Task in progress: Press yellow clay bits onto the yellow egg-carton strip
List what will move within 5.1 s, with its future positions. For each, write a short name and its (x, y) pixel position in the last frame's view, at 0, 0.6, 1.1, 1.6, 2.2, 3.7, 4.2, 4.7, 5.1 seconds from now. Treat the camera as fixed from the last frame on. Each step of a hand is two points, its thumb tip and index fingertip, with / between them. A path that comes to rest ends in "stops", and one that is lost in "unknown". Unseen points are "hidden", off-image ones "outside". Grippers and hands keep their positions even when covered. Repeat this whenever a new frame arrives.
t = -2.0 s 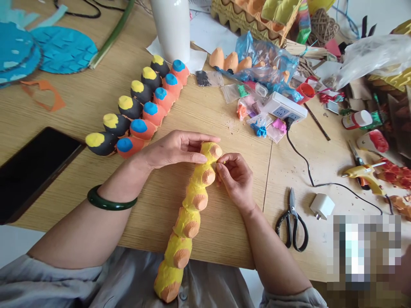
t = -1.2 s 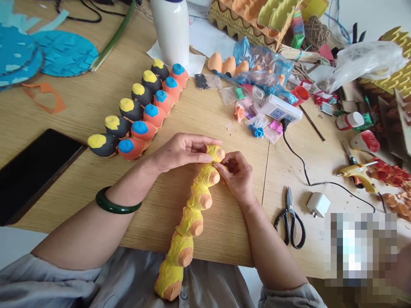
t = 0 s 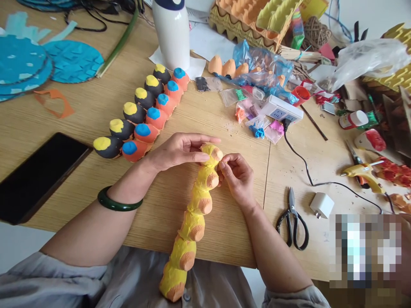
yellow egg-carton strip: (193, 219) (191, 218) (196, 218) (198, 222) (198, 217) (198, 212) (197, 212) (203, 209) (203, 216)
left hand: (211, 158)/(219, 142) (210, 166)/(220, 139) (213, 163)/(220, 145) (217, 168)/(224, 147) (213, 165)/(224, 145) (214, 163)/(229, 136) (212, 169)/(229, 138) (218, 158)/(231, 144) (214, 170)/(227, 155)
right hand: (220, 162)/(223, 163) (214, 164)/(220, 164) (214, 166)/(222, 164) (217, 168)/(225, 164) (223, 163)/(224, 162) (225, 160)/(220, 163) (218, 165)/(218, 173) (235, 160)/(228, 168) (226, 165)/(220, 169)

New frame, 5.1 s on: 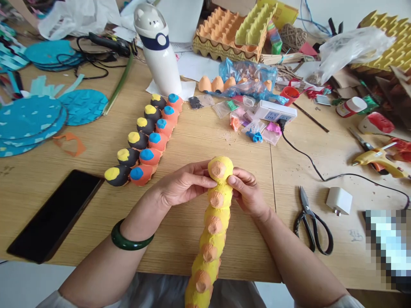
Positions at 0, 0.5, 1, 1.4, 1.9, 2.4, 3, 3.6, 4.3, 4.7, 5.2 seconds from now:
yellow egg-carton strip: (213, 231) (214, 229) (211, 219) (209, 214) (202, 210) (198, 201) (199, 194) (202, 202) (204, 206) stops
small yellow clay lump: hidden hidden (242, 173) (238, 170) (233, 166) (228, 171) (222, 178) (227, 167) (227, 169) (218, 156) (234, 179)
left hand: (217, 183)/(227, 166) (218, 176)/(233, 167) (213, 167)/(220, 161) (205, 160)/(209, 156) (197, 153)/(203, 150) (192, 148)/(197, 146) (193, 146)/(197, 145) (196, 149)/(192, 149) (224, 169)/(227, 170) (211, 158)/(217, 156) (232, 179)/(236, 179)
right hand: (228, 176)/(223, 180) (234, 172)/(232, 182) (250, 160)/(241, 155) (238, 168)/(241, 157) (229, 169)/(227, 161) (227, 167)/(223, 170) (216, 175)/(215, 178) (226, 168)/(225, 166) (239, 159)/(222, 171) (254, 152)/(218, 158) (240, 163)/(216, 174)

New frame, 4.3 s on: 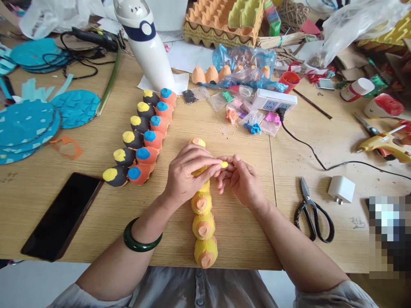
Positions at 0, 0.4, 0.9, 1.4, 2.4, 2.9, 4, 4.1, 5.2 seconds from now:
small yellow clay lump: (224, 164) (213, 152) (231, 174) (225, 164) (224, 165) (224, 168) (224, 163) (223, 165) (221, 175)
left hand: (220, 164)/(223, 165) (206, 153)/(212, 151) (229, 174)/(233, 173) (220, 162)/(221, 166) (220, 163)/(228, 157) (222, 164)/(229, 160) (224, 166)/(227, 162) (223, 166)/(225, 163) (180, 221)/(179, 205)
right hand: (235, 153)/(219, 166) (250, 145)/(215, 153) (237, 157)/(214, 169) (221, 169)/(219, 161) (227, 162)/(221, 172) (226, 162)/(220, 171) (227, 164)/(222, 171) (226, 164)/(221, 171) (220, 173)/(216, 168)

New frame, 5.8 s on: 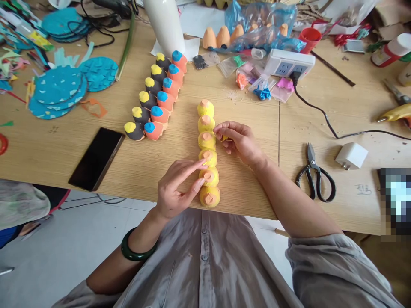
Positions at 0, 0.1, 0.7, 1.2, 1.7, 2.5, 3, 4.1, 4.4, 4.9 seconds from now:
small yellow clay lump: (224, 138) (223, 139) hidden hidden (216, 130) (219, 126) (233, 135) (226, 177) (228, 185) (224, 176)
left hand: (202, 178)/(209, 161) (199, 175)/(206, 161) (204, 152)/(212, 149) (209, 151)/(213, 151) (206, 127)/(213, 123) (194, 138)/(200, 136) (198, 209)/(208, 211) (202, 178)/(211, 178) (203, 178)/(212, 182) (207, 183)/(204, 165)
right hand: (218, 131)/(215, 131) (219, 131)/(215, 129) (219, 121)/(218, 130) (213, 126)/(217, 133) (218, 136)/(212, 126) (220, 127)/(218, 124) (226, 129)/(230, 136) (212, 182)/(204, 177) (205, 184)/(204, 185) (211, 169)/(212, 169)

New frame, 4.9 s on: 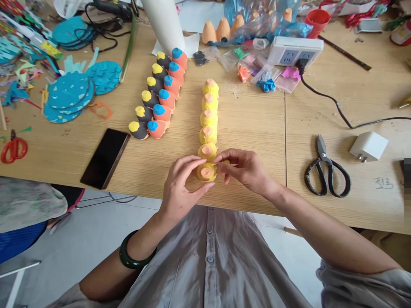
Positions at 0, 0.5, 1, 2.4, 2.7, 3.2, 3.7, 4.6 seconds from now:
yellow egg-carton strip: (209, 129) (209, 127) (208, 127) (210, 122) (239, 101) (299, 93) (275, 93) (268, 93)
left hand: (210, 179)/(206, 161) (210, 177)/(208, 164) (210, 177)/(208, 164) (206, 178)/(205, 158) (213, 158)/(218, 134) (233, 118)/(230, 89) (227, 114)/(229, 97) (230, 121)/(231, 99)
right hand: (214, 165)/(215, 165) (213, 169)/(213, 170) (213, 170)/(213, 172) (215, 145)/(216, 151) (228, 110)/(221, 126) (266, 93)/(263, 104) (254, 104)/(255, 111) (257, 102)/(256, 112)

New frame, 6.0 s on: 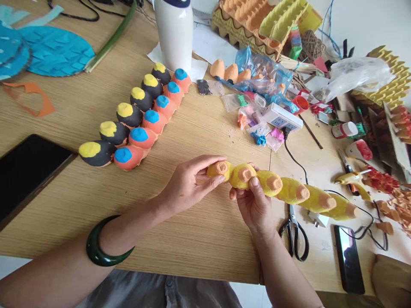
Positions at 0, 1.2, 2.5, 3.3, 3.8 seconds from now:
yellow egg-carton strip: (280, 187) (274, 176) (276, 180) (271, 174) (247, 174)
left hand: (227, 178)/(228, 160) (227, 178)/(234, 159) (228, 177)/(231, 158) (232, 182)/(233, 165) (222, 234)/(220, 207)
right hand: (252, 176)/(251, 166) (263, 172)/(256, 172) (257, 173)/(252, 168) (262, 172)/(250, 165) (246, 178)/(229, 174)

